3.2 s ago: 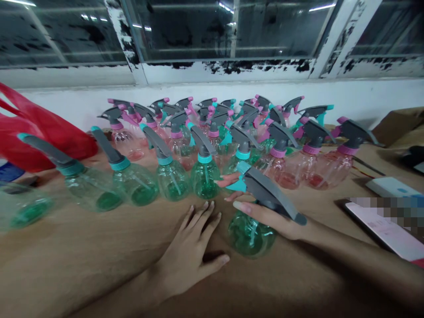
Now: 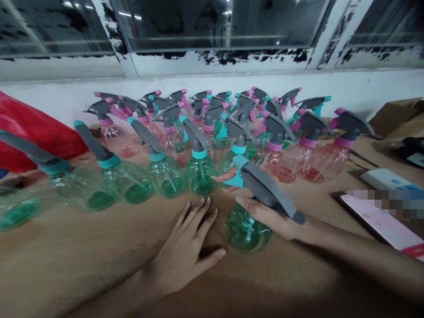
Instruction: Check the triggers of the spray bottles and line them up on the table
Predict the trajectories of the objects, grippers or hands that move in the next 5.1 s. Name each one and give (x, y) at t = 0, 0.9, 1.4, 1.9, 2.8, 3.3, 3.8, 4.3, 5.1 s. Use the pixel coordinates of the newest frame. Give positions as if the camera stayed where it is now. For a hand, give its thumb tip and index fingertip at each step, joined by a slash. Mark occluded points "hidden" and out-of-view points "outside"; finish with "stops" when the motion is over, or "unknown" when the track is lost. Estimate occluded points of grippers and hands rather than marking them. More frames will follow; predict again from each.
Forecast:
green spray bottle with grey and teal trigger: (252, 215) (250, 215) (250, 214) (250, 215) (254, 214) (254, 214) (254, 214) (254, 214) (243, 244)

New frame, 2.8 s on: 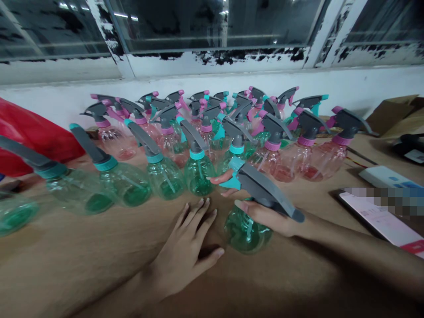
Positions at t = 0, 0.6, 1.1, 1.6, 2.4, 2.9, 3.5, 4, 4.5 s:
green spray bottle with grey and teal trigger: (251, 216) (251, 216) (251, 216) (251, 216) (239, 227) (231, 235) (64, 293) outside (18, 217)
green spray bottle with grey and teal trigger: (73, 184) (73, 184) (73, 184) (73, 184) (73, 184) (73, 184) (73, 184) (73, 184) (74, 197)

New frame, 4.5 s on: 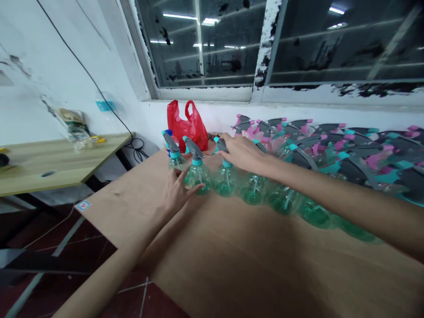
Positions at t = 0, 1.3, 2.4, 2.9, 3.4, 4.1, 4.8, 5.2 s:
green spray bottle with grey and teal trigger: (197, 172) (197, 162) stops
green spray bottle with grey and teal trigger: (226, 173) (335, 256) hidden outside outside outside stops
left hand: (202, 184)/(191, 166) (358, 301)/(329, 238) outside/(400, 259) outside/(363, 256) outside/(360, 255) (380, 315)/(365, 253) (375, 313)/(359, 255) (378, 313)/(362, 257)
right hand: (221, 151)/(224, 140) (389, 293)/(357, 205) unknown

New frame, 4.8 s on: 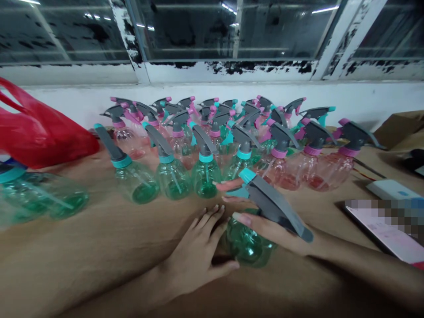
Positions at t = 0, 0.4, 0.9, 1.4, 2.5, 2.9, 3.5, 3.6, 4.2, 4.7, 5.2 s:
green spray bottle with grey and teal trigger: (254, 229) (253, 229) (253, 229) (255, 229) (255, 208) (255, 208) (255, 209) (255, 209) (255, 209) (257, 212) (257, 212)
left hand: (237, 267)/(230, 220) (237, 267)/(231, 221) (238, 267)/(230, 221) (238, 267)/(231, 220) (234, 257)/(228, 216) stops
right hand: (236, 222)/(223, 188) (236, 220)/(226, 186) (240, 216)/(225, 188) (240, 211)/(238, 210) (240, 193)/(230, 167) (241, 191)/(231, 168) (242, 191)/(230, 167) (242, 191)/(229, 169) (244, 192)/(234, 181) (241, 199)/(233, 184) (240, 198)/(232, 181)

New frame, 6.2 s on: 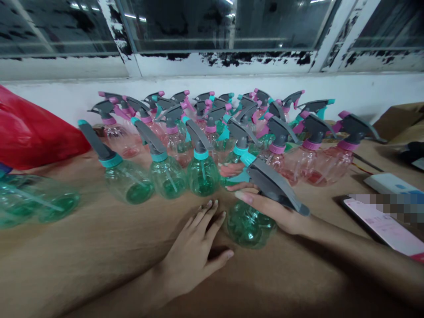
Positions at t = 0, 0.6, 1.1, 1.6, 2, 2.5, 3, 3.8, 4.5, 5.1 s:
green spray bottle with grey and teal trigger: (254, 212) (258, 214) (255, 212) (255, 212) (255, 212) (255, 211) (257, 213) (256, 211) (241, 225) (61, 304)
left hand: (231, 253)/(226, 215) (231, 252)/(225, 215) (232, 253)/(225, 215) (231, 252)/(226, 215) (231, 253)/(226, 215) (231, 252)/(226, 215) (231, 252)/(226, 215) (228, 258)/(228, 213) (226, 266)/(221, 216) (124, 297)/(80, 255)
right hand: (239, 198)/(228, 169) (240, 192)/(240, 196) (238, 196)/(228, 172) (238, 197)/(227, 167) (239, 197)/(229, 172) (238, 198)/(228, 172) (242, 190)/(241, 193) (239, 195)/(235, 168) (226, 205)/(221, 176) outside

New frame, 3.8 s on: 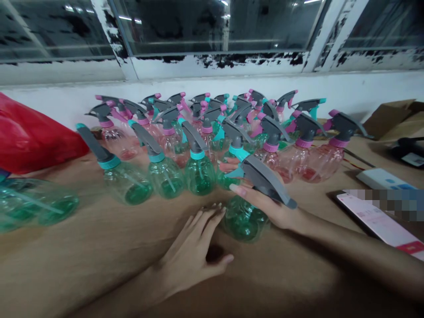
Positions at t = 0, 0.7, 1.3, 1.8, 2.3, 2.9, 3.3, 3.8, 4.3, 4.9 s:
green spray bottle with grey and teal trigger: (249, 207) (234, 221) (62, 302) (53, 230) (72, 196) (71, 191) stops
green spray bottle with grey and teal trigger: (123, 176) (123, 176) (123, 176) (123, 176) (123, 186) (122, 189) (123, 226) (203, 242) (230, 218) (229, 229)
left hand: (226, 254)/(225, 211) (223, 262)/(218, 214) (125, 293)/(81, 254) (77, 239)/(37, 219) (88, 208)/(57, 192) (66, 234)/(19, 208) (125, 257)/(89, 222) (213, 295)/(186, 228) (245, 275)/(219, 209) (211, 271)/(205, 213)
right hand: (233, 192)/(228, 167) (221, 202)/(215, 175) outside outside (89, 159)/(104, 135) (88, 161)/(96, 144) (56, 211)/(72, 179) (178, 285)/(162, 215) unknown

